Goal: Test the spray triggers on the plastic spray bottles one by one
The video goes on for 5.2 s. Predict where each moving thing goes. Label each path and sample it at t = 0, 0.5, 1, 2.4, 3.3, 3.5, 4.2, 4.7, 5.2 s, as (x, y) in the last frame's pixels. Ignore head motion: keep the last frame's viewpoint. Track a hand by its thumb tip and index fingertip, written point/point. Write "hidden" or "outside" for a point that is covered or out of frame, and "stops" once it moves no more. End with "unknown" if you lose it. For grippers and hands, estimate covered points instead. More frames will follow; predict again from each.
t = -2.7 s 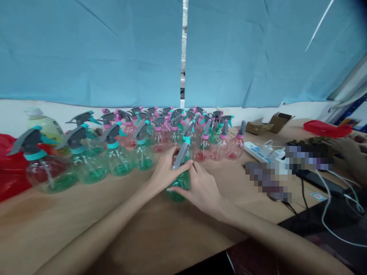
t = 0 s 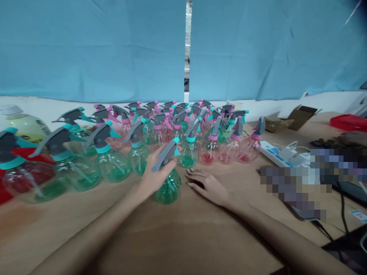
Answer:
left hand: (175, 159)/(178, 154) (174, 160)/(177, 158) (174, 160)/(178, 158) (173, 161)/(175, 158) (174, 159)/(177, 158) (175, 159)/(179, 159) (175, 160)/(175, 159) stops

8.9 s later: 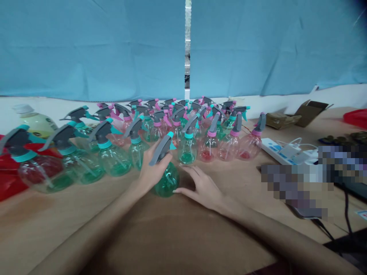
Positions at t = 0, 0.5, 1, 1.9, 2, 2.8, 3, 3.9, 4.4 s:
green spray bottle with grey and teal trigger: (165, 170) (165, 167) (160, 158) (163, 151) (163, 150) (163, 146) stops
green spray bottle with grey and teal trigger: (188, 143) (188, 143) (188, 143) (188, 143) (188, 143) (188, 143) (188, 143) (189, 166) (177, 192)
left hand: (169, 153)/(170, 152) (172, 160)/(168, 145) (150, 175)/(149, 157) unknown
right hand: (177, 191)/(179, 166) (158, 179)/(170, 159) (157, 165)/(167, 150) (151, 154)/(171, 143) (152, 153)/(171, 143) (157, 156)/(175, 145) (186, 148)/(195, 143) (186, 176)/(195, 160) (180, 225)/(184, 184)

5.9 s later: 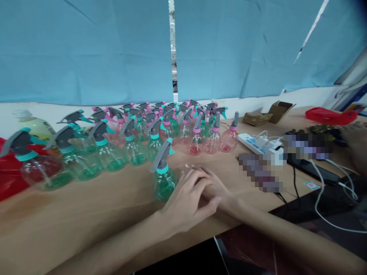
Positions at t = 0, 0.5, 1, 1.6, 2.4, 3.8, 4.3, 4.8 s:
green spray bottle with grey and teal trigger: (164, 176) (164, 176) (164, 176) (164, 176) (159, 171) stops
left hand: (216, 197)/(215, 184) (218, 208)/(220, 197) (206, 212)/(210, 193) (156, 183)/(149, 171) (165, 162)/(170, 156) (167, 161)/(173, 149) (166, 160)/(173, 150) (165, 161)/(170, 157)

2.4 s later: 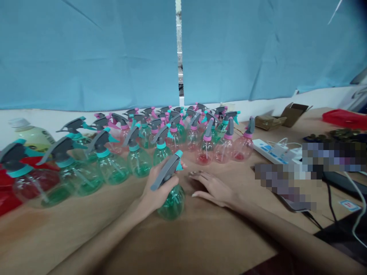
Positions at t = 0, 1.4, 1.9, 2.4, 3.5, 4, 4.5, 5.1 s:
left hand: (176, 178)/(181, 170) (178, 176)/(184, 161) (177, 176)/(184, 162) (176, 177)/(181, 172) (177, 175)/(179, 174) unknown
right hand: (193, 197)/(189, 177) (195, 186)/(188, 177) (195, 185)/(188, 177) (195, 188)/(188, 177) stops

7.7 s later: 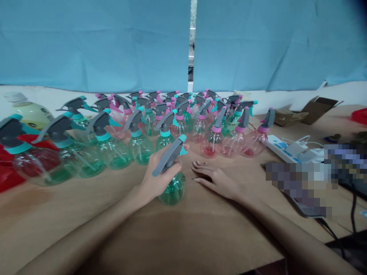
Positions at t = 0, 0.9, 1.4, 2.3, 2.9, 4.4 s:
green spray bottle with grey and teal trigger: (171, 176) (171, 177) (170, 178) (171, 174) (190, 164) (193, 133)
left hand: (179, 163)/(184, 155) (178, 164)/(183, 158) (178, 165)/(184, 161) (181, 161)/(185, 155) (195, 149)/(197, 142) (197, 173)/(198, 168)
right hand: (197, 181)/(191, 168) (197, 182)/(191, 170) (197, 181)/(190, 169) (195, 186)/(189, 171) (186, 194)/(189, 154) (206, 145)/(208, 140)

